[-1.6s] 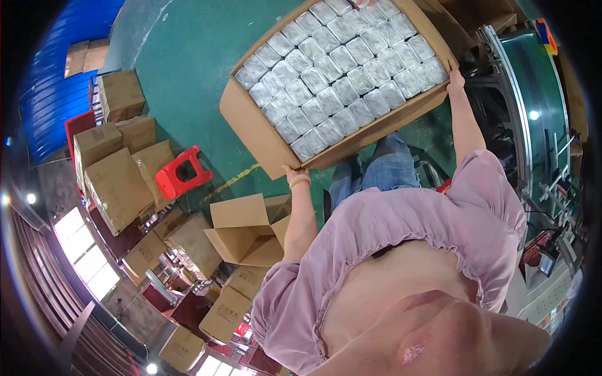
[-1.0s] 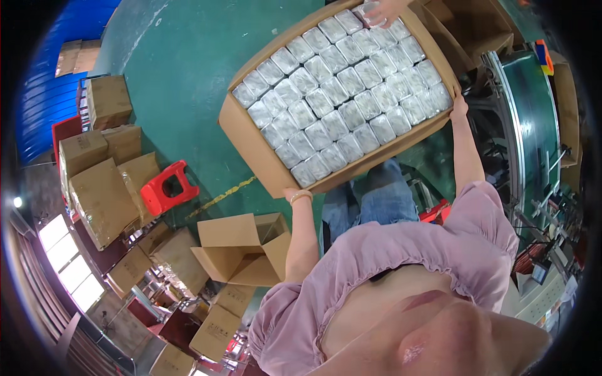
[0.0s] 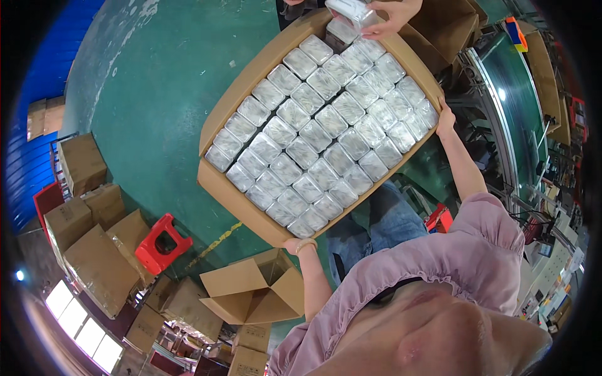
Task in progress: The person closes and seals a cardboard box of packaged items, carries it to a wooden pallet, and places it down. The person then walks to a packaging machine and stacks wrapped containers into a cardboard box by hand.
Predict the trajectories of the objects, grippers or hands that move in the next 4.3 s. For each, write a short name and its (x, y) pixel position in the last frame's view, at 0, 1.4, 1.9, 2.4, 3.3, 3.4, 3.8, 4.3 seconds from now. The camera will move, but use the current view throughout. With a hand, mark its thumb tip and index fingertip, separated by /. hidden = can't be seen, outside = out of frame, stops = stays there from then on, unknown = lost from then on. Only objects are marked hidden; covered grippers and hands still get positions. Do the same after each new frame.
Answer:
large cardboard box of packaged items: (318, 133) (304, 113) (309, 109) (314, 124) (315, 132) (314, 131) (314, 129) (301, 114)
green spray bottle: hidden (441, 261) (427, 261) (457, 173) (351, 87) (352, 88) (399, 114) (448, 237)
left hand: (281, 241)/(290, 237) (273, 220)/(270, 221) (275, 208)/(274, 207) (291, 224)/(292, 224) (287, 241)/(294, 236) (286, 241)/(293, 237) (284, 239)/(291, 235) (280, 227)/(274, 225)
right hand: (440, 96)/(436, 105) (405, 212)/(411, 203) (419, 253)/(425, 262) (445, 149)/(444, 120) (331, 60)/(327, 55) (330, 62)/(328, 58) (398, 93)/(401, 75) (455, 232)/(454, 236)

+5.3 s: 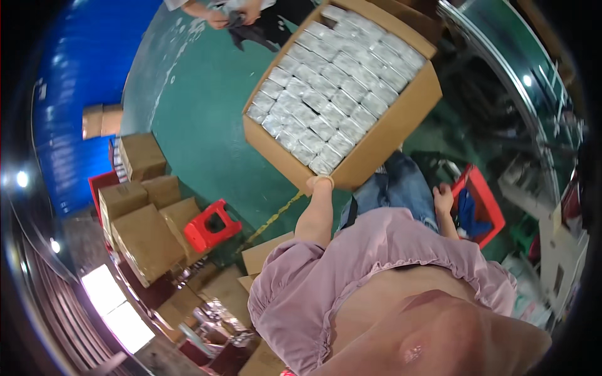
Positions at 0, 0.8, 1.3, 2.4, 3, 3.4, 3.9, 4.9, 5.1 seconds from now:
large cardboard box of packaged items: (340, 94) (343, 93) (342, 93) (352, 109) (341, 113) (340, 109) (336, 95) (331, 89) (333, 79)
left hand: (330, 178)/(330, 179) (328, 187)/(337, 186) (326, 190)/(335, 188) (314, 188)/(322, 186) (268, 171)/(266, 168) (278, 175)/(291, 158) (284, 160)/(278, 145) (365, 132)/(354, 109) unknown
right hand: (445, 189)/(452, 185) (412, 58)/(428, 47) (411, 60)/(425, 49) (448, 50)/(449, 55) (449, 116)/(453, 115) (421, 126)/(439, 119) (400, 96)/(413, 93) (318, 27)/(333, 21) (304, 3)/outside

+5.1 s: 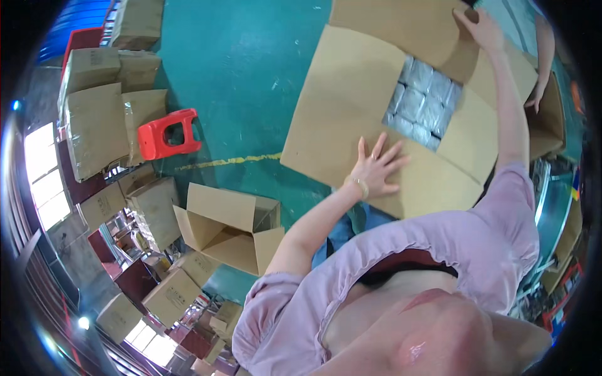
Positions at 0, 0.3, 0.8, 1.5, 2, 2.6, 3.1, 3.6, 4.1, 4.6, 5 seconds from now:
large cardboard box of packaged items: (404, 103) (397, 130) (391, 131) (406, 133) (397, 129) (396, 128) (399, 131) (402, 126) (395, 130) stops
right hand: (458, 19)/(470, 12) (419, 145)/(427, 121) (407, 59)/(423, 58) (469, 145)/(491, 139) (467, 147)/(489, 140) (469, 148)/(489, 141) (483, 159)/(498, 157) (488, 155)/(489, 153) (494, 151)/(498, 151) (498, 155)/(497, 156) (496, 155)/(494, 157)

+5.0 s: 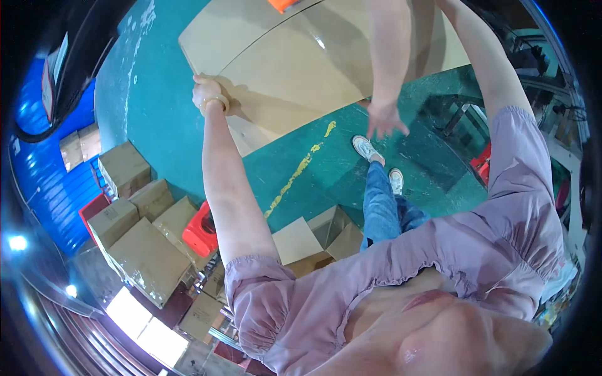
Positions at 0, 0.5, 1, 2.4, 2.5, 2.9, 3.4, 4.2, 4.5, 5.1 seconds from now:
large cardboard box of packaged items: (315, 47) (320, 29) (306, 28) (309, 32) (312, 29) (316, 35) (311, 26) (322, 26) (327, 33) (317, 28)
left hand: (198, 76)/(208, 83) (196, 78)/(203, 95) (205, 89)/(203, 97) (217, 70)/(213, 68) (252, 62)/(236, 54) (289, 59)/(247, 48) (280, 65)/(242, 55) (274, 62)/(238, 52) unknown
right hand: outside outside outside outside outside outside (409, 11)/outside (390, 33)/(407, 7) (373, 62)/(391, 32) (382, 58)/(397, 29)

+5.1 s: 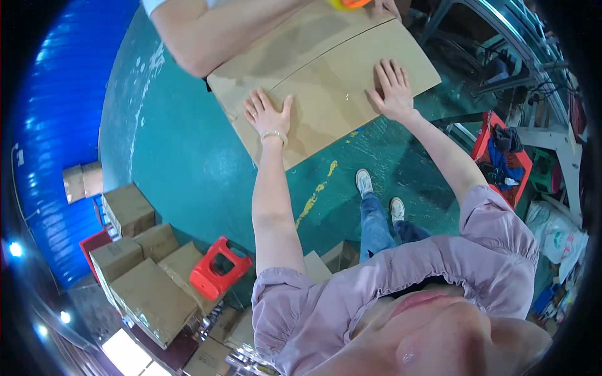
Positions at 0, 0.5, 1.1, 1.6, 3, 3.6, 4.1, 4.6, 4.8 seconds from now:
right hand: (371, 90)/(380, 65) (373, 94)/(379, 69) (364, 121)/(369, 82) unknown

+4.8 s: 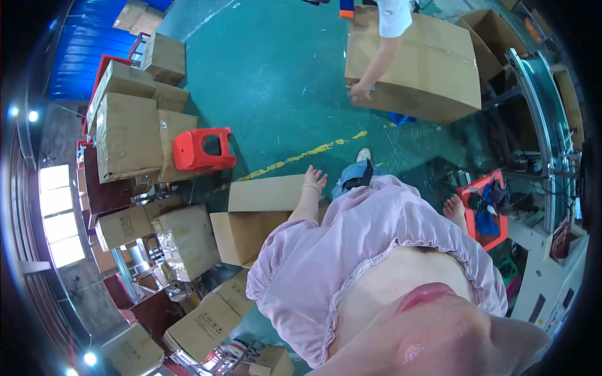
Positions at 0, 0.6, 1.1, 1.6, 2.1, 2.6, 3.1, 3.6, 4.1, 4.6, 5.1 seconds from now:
left hand: (310, 165)/(314, 170) (323, 154)/(326, 158) (325, 151)/(326, 154) (347, 86)/(347, 84) (354, 84)/(357, 89) (357, 55)/(357, 61) (366, 27)/(357, 24) (340, 34)/(342, 38) (351, 87)/(363, 93) (372, 70)/(360, 59) (436, 88)/(429, 67)
right hand: (455, 194)/(450, 196) (434, 213)/(433, 217) (429, 211)/(427, 216) (435, 223)/(434, 227) (427, 195)/(427, 196) (432, 206)/(432, 209) (427, 209)/(428, 211) (423, 205)/(423, 208) (426, 195)/(426, 197) (427, 219)/(427, 223) (439, 220)/(436, 223)

